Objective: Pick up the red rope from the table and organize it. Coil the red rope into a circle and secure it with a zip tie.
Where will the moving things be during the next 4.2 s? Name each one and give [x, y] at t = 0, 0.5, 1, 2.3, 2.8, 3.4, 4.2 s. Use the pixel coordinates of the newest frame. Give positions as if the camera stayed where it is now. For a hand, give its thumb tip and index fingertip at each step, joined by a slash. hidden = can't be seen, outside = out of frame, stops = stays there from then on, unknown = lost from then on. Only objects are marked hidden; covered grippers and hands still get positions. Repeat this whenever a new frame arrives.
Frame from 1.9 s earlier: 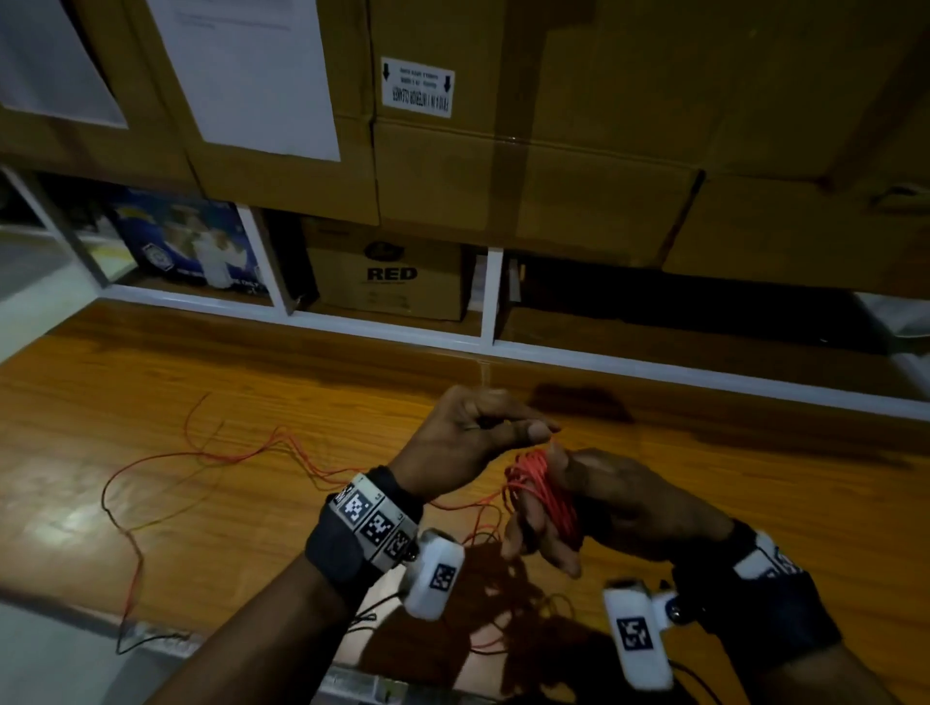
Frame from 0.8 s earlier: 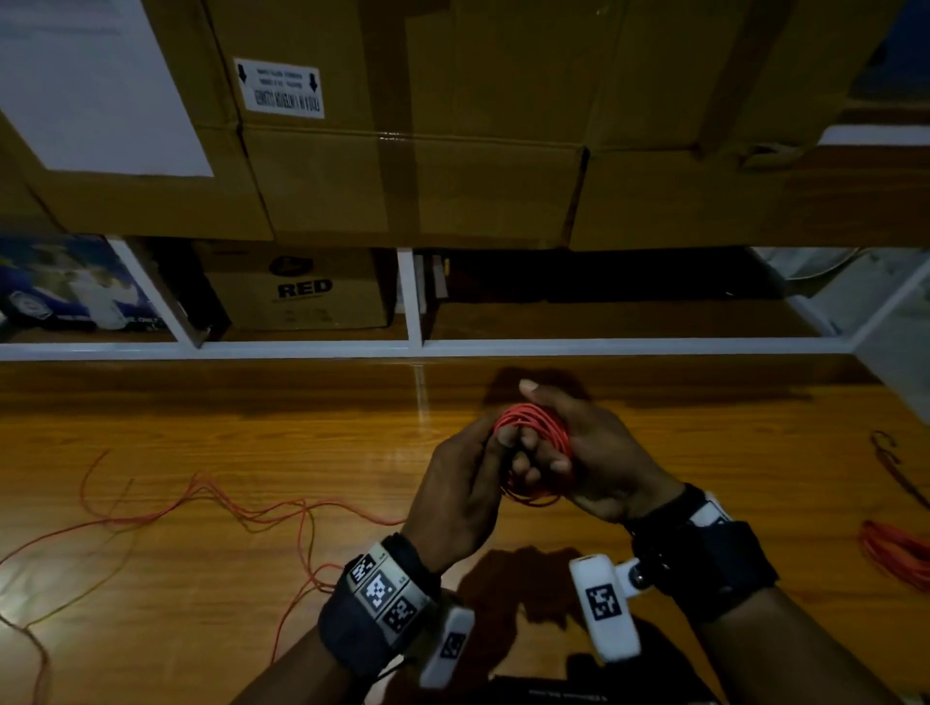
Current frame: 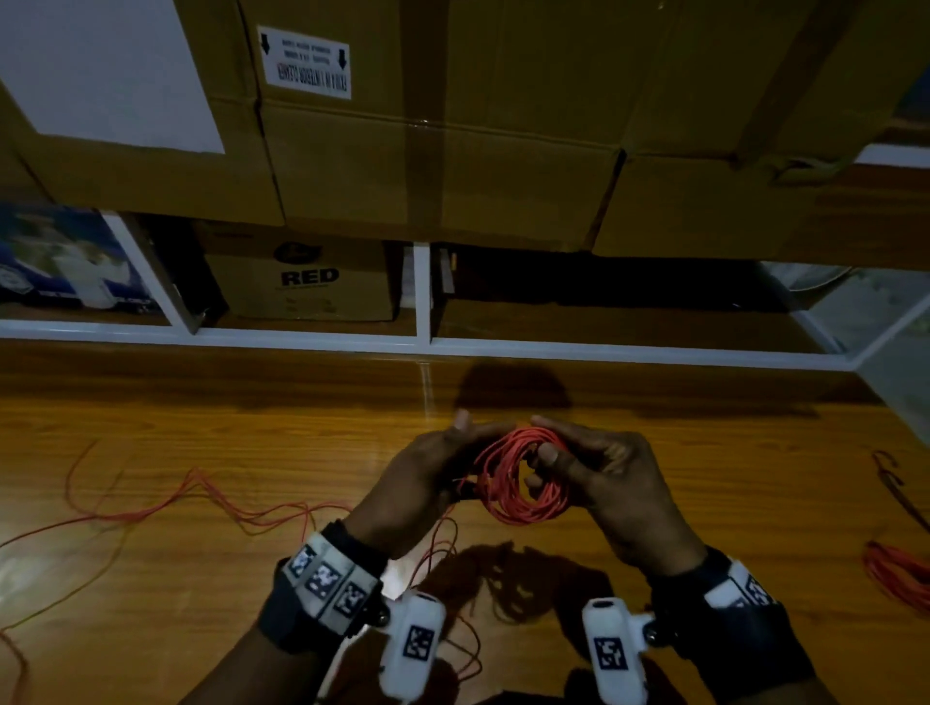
coiled red rope: [522, 474] [526, 479] [605, 496] [818, 470] [808, 452] [801, 442] [776, 443]
black zip tie: [904, 499] [904, 499] [904, 499] [904, 499] [908, 495] [887, 500] [852, 482]
left hand: [474, 418]/[517, 426] [521, 449]/[535, 455] [584, 456]/[596, 466] [807, 447]/[812, 449] [794, 431]/[799, 437] [790, 423]/[790, 424] [763, 423]/[766, 422]
right hand: [545, 450]/[540, 416] [546, 450]/[544, 424] [628, 479]/[627, 449] outside [906, 464]/[894, 452] [885, 463]/[874, 460] [900, 476]/[901, 471]

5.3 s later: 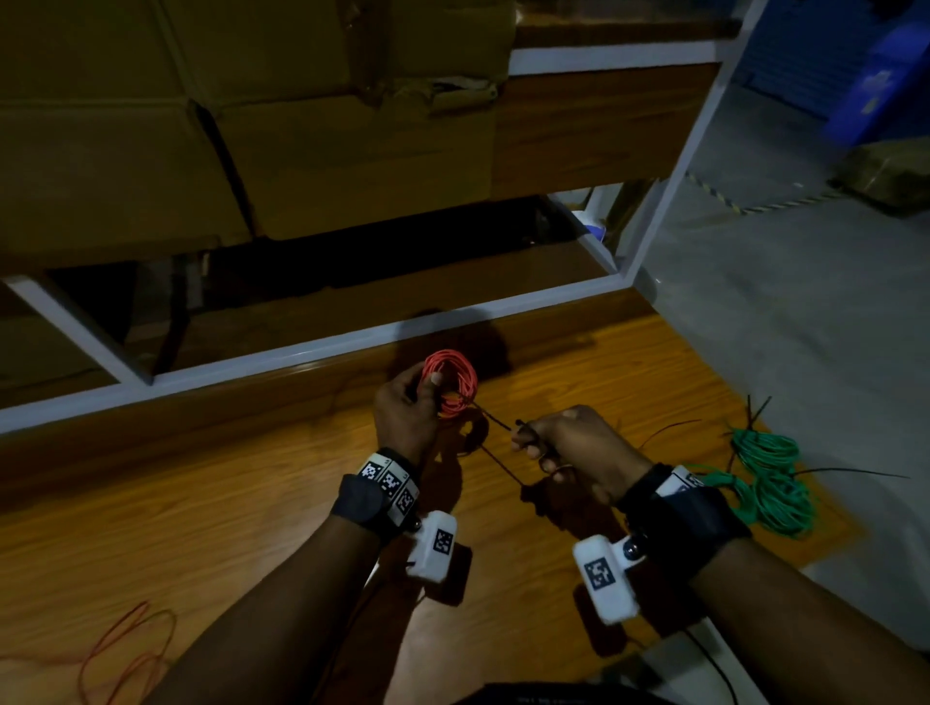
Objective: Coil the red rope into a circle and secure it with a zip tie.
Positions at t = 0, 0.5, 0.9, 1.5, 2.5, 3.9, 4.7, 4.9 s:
coiled red rope: [449, 382] [482, 406] [493, 396] [521, 422] [632, 441] [619, 472] [609, 468] [610, 469]
black zip tie: [500, 423] [483, 397] [501, 403] [527, 417] [642, 436] [666, 426] [653, 426] [654, 424]
left hand: [436, 365]/[426, 358] [469, 391]/[467, 380] [485, 385]/[455, 351] [511, 411]/[514, 394] [628, 422]/[621, 399] [623, 451]/[627, 423] stops
right hand: [521, 433]/[517, 449] [497, 414]/[502, 432] [508, 419]/[503, 433] [537, 443]/[532, 460] [669, 505]/[683, 495] [697, 412]/[694, 408] [683, 426]/[677, 421] [686, 424]/[681, 416]

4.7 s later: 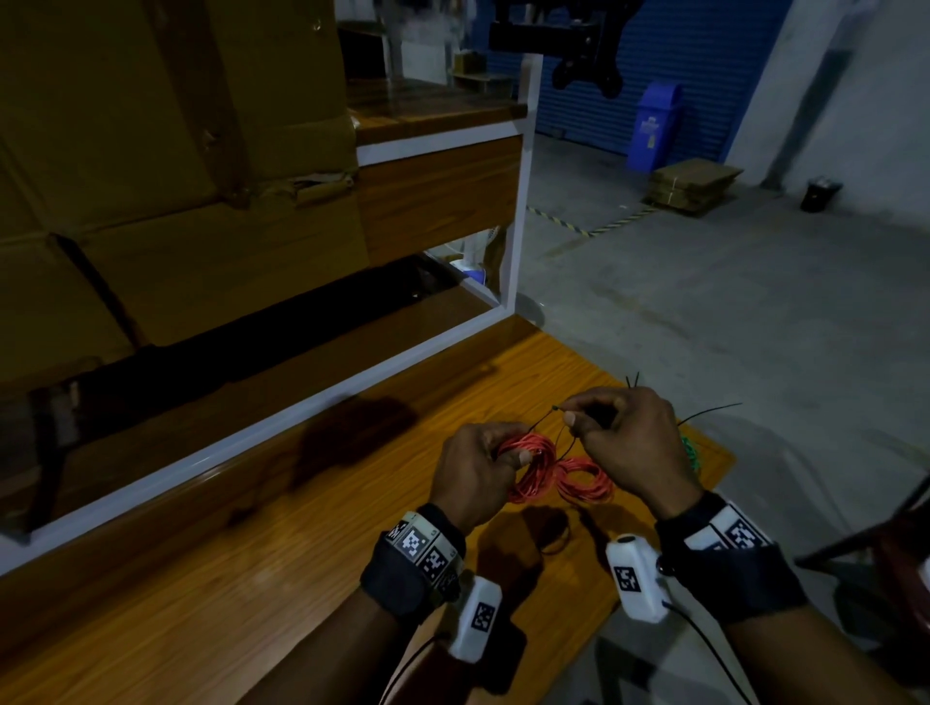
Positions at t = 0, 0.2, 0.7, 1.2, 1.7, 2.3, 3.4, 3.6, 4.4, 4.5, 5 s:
coiled red rope: [527, 465] [529, 465] [530, 469] [527, 470] [532, 472] [536, 473] [540, 465] [540, 469] [554, 475] [556, 473] [562, 486]
black zip tie: [548, 417] [548, 415] [549, 417] [547, 421] [554, 431] [555, 418] [546, 422] [544, 425] [579, 398] [582, 393] [580, 425]
left hand: [527, 446]/[525, 422] [529, 444]/[526, 422] [532, 448]/[531, 423] [528, 447]/[525, 426] [530, 449]/[529, 427] [534, 451]/[532, 430] [535, 442]/[538, 419] [539, 450]/[544, 407] [550, 446]/[560, 417] [552, 447]/[559, 418] [549, 460]/[561, 432]
right hand: [569, 410]/[564, 408] [571, 408]/[566, 402] [565, 411]/[562, 407] [567, 420]/[562, 413] [566, 428]/[560, 422] [573, 414]/[569, 409] [553, 429]/[551, 428] [554, 428]/[554, 428] [593, 343]/[593, 358] [603, 333]/[598, 347] [603, 344]/[604, 352]

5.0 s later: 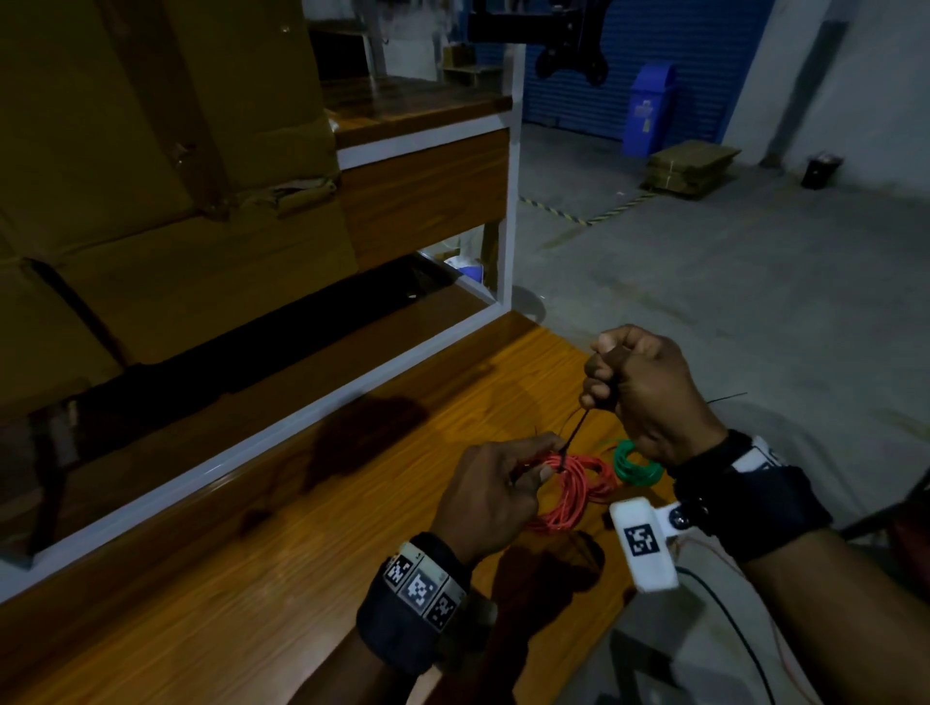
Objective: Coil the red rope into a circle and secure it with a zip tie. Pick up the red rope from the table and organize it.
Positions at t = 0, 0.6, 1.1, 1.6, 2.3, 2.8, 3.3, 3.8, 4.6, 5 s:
coiled red rope: [559, 493] [536, 447] [579, 385] [593, 409] [547, 447] hidden hidden hidden hidden hidden
black zip tie: [577, 427] [523, 386] [570, 345] [579, 362] hidden hidden hidden hidden hidden hidden
left hand: [546, 464]/[558, 434] [515, 423]/[518, 410] [558, 377]/[566, 371] [576, 384]/[567, 401] outside outside outside outside outside outside
right hand: [598, 342]/[598, 351] [628, 390]/[618, 397] [619, 490]/[615, 498] [621, 490]/[620, 496] [472, 594]/[480, 626] outside outside outside/[231, 593] outside outside

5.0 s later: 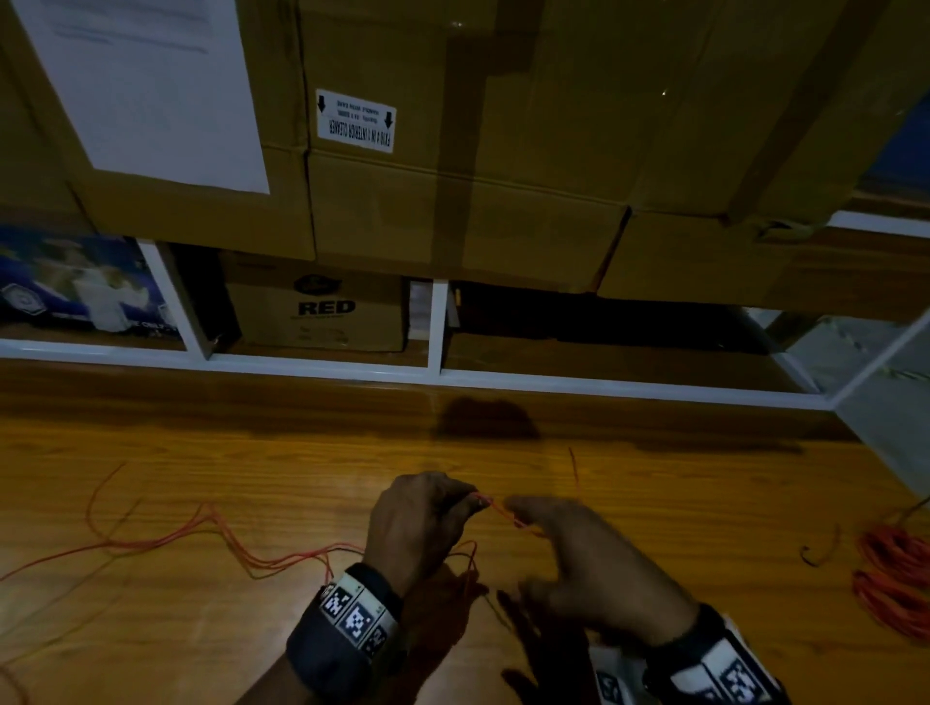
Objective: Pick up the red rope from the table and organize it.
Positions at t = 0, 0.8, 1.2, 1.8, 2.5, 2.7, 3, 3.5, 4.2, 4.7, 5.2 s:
loose red rope: [312, 555] [268, 556] [266, 567] [349, 550] [349, 528] [345, 526] [322, 559] [204, 517] [306, 484] [333, 489] [348, 539]
left hand: [486, 493]/[485, 491] [408, 467]/[417, 464] [453, 485]/[461, 478] [356, 487]/[356, 505] [338, 502]/[347, 517] [356, 490]/[362, 505] [401, 489]/[402, 492] [343, 491]/[350, 492] [273, 486]/[282, 484] [263, 502]/[261, 520] [327, 490]/[338, 498]
right hand: [502, 583]/[497, 488] [586, 583]/[584, 586] [502, 541]/[521, 462] [553, 534]/[552, 521] [619, 417]/[607, 418] [525, 497]/[541, 432] [456, 485]/[442, 500] [473, 511]/[499, 426] [474, 472]/[497, 398] [519, 381]/[510, 385] [344, 492]/[350, 439]

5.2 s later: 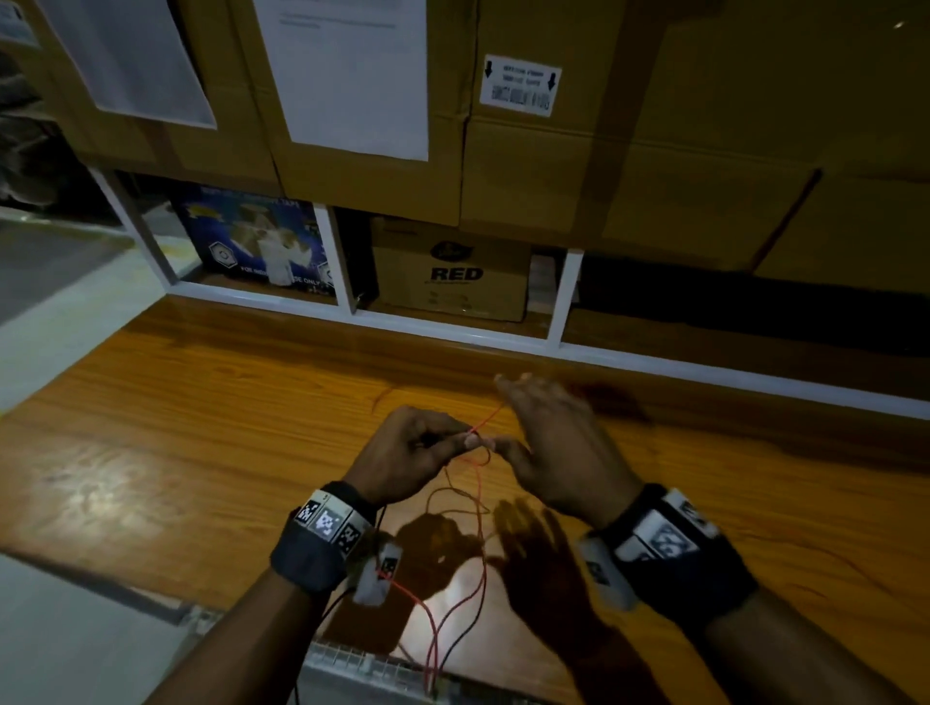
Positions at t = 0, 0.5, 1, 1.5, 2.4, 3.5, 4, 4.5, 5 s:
loose red rope: [468, 487] [474, 414] [498, 439] [512, 398] [498, 430] [510, 403] [527, 400] [545, 408] [574, 474]
left hand: [473, 435]/[481, 444] [431, 435]/[431, 446] [474, 424]/[477, 430] [448, 459]/[448, 460] [475, 455]/[467, 426] [460, 389]/[473, 401] [429, 387]/[444, 396] [358, 404]/[366, 392] [509, 461]/[485, 405]
right hand: [489, 438]/[494, 392] [735, 323]/[713, 325] [512, 369]/[496, 334] [741, 226]/[705, 244] [534, 375]/[534, 398] [560, 390]/[562, 418] [601, 379]/[596, 392] [672, 378]/[662, 391] [599, 409]/[591, 424]

